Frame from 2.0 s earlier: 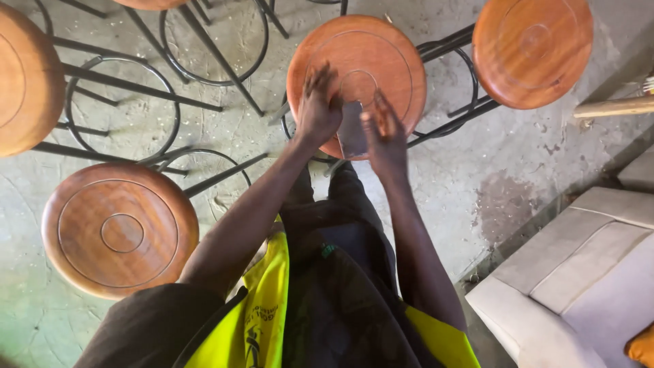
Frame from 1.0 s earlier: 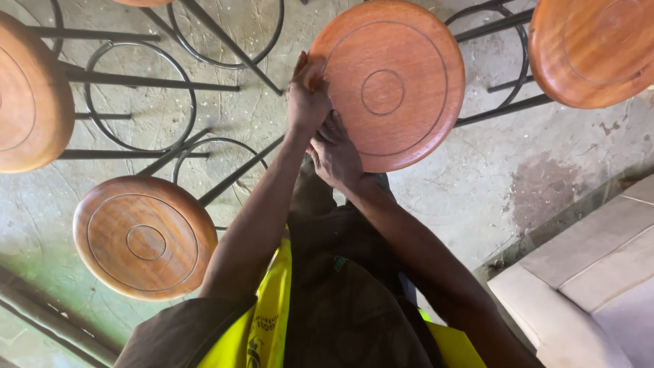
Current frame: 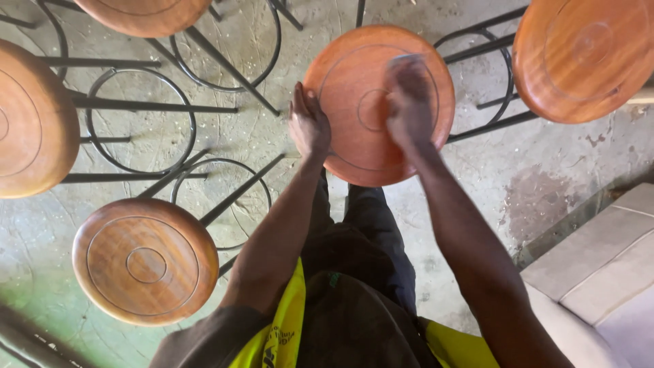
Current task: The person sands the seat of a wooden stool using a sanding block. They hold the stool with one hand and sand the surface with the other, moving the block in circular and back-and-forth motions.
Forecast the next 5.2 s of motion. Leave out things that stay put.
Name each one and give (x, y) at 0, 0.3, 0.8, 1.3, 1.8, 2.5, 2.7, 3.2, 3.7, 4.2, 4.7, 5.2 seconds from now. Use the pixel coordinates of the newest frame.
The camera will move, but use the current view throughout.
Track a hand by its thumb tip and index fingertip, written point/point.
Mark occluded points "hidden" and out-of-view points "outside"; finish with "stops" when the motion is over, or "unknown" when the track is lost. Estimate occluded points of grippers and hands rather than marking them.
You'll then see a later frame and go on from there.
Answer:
gray piece of sandpaper: (406, 66) (338, 60) (342, 30) (326, 43) (460, 108) (453, 139) (451, 148) (446, 170) (450, 136) (442, 142) (449, 81) (447, 92)
left hand: (310, 92)/(299, 81) (316, 91)/(298, 78) (330, 100)/(297, 78) (334, 98)/(300, 82) (336, 85)/(301, 80) (358, 95)/(307, 73) (358, 91)/(307, 72) (354, 90)/(306, 72) (351, 90)/(304, 72) (349, 92)/(304, 73) stops
right hand: (383, 94)/(396, 65) (341, 87)/(337, 58) (344, 56)/(328, 37) (309, 67)/(309, 67) (451, 109)/(459, 97) (441, 147)/(439, 139) (452, 125)/(447, 119) (448, 167)/(462, 174) (453, 126)/(472, 114) (444, 124)/(473, 115) (441, 87)/(451, 75) (441, 92)/(449, 80)

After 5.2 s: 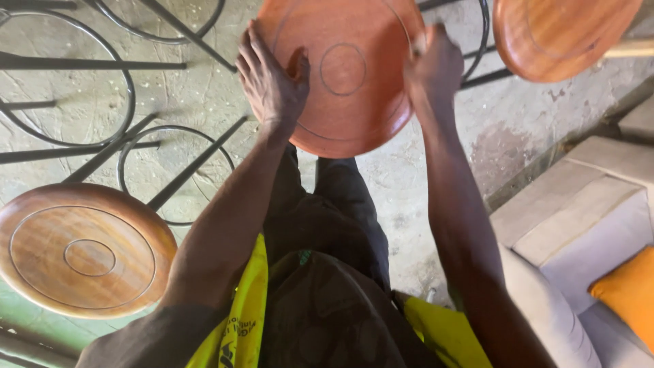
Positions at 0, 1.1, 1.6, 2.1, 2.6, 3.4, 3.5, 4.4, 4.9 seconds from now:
gray piece of sandpaper: (420, 46) (394, 146) (374, 158) (349, 171) (367, 135) (336, 129) (326, 133) (316, 129) (290, 110)
left hand: (303, 46)/(250, 21) (305, 47)/(249, 23) (298, 53)/(249, 26) (297, 55)/(249, 28) (300, 58)/(251, 34) (289, 67)/(255, 40) (290, 65)/(256, 41) (247, 55)/(255, 37) (249, 52)/(253, 35)
right hand: (414, 46)/(423, 32) (395, 113)/(401, 108) (376, 121)/(396, 117) (352, 137)/(363, 136) (370, 134)/(369, 139) (321, 131)/(319, 133) (326, 136)/(325, 134) (294, 120)/(302, 115) (274, 81)/(277, 74)

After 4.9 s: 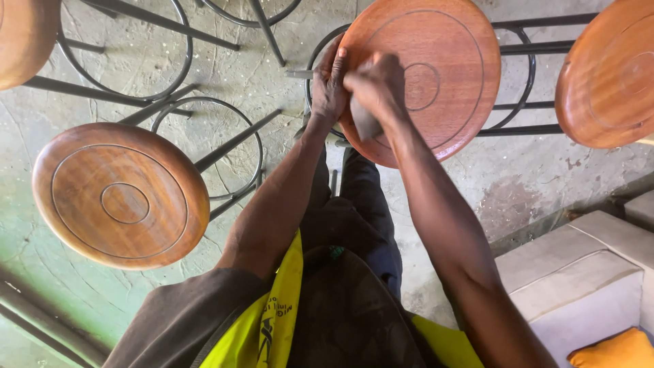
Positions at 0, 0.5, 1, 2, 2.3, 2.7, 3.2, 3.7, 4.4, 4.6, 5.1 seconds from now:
gray piece of sandpaper: (365, 110) (371, 80) (391, 57) (378, 125) (387, 132) (409, 139) (425, 109) (418, 103) (425, 99) (434, 92) (499, 99)
left hand: (344, 48)/(347, 34) (342, 48)/(346, 35) (340, 47)/(346, 33) (341, 47)/(348, 33) (342, 48)/(348, 34) (343, 51)/(348, 35) (354, 56)/(352, 46) stops
right hand: (358, 80)/(364, 75) (361, 53)/(372, 47) (381, 26)/(394, 21) (366, 118)/(372, 122) (374, 124)/(376, 124) (364, 129)/(382, 133) (411, 82)/(429, 74) (406, 78)/(418, 76) (418, 106)/(412, 104) (412, 99)/(407, 98) (430, 98)/(447, 96)

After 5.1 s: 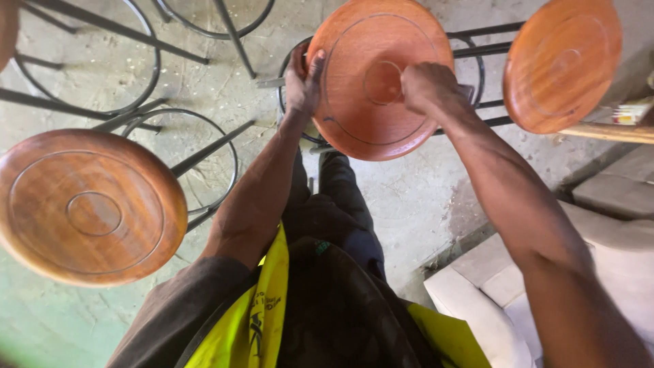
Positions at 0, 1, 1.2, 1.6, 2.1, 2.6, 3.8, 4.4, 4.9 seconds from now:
gray piece of sandpaper: (455, 92) (449, 72) (440, 47) (455, 45) (416, 59) (416, 59) (402, 60) (407, 63) (403, 120)
right hand: (396, 94)/(410, 92) (399, 77)/(407, 56) (388, 66)/(394, 50) (406, 59)/(404, 58) (406, 73)/(421, 47) (416, 65)/(424, 65) (397, 55)/(389, 67) (409, 65)/(401, 66) (386, 103)/(399, 101)

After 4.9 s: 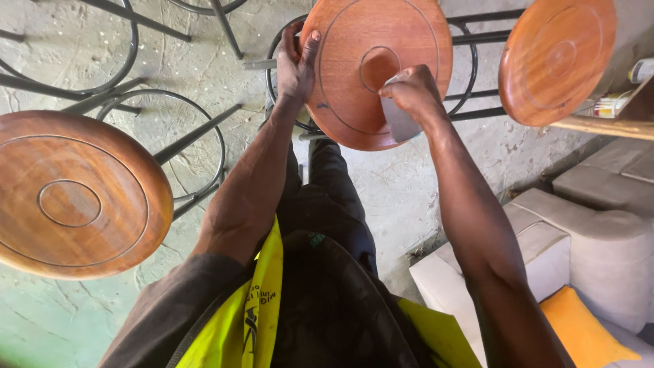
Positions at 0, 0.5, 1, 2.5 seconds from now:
gray piece of sandpaper: (400, 110) (382, 85) hidden (398, 110)
right hand: (382, 92)/(396, 90) (394, 89)/(386, 96) (391, 84)/(384, 93) (398, 99)/(403, 88)

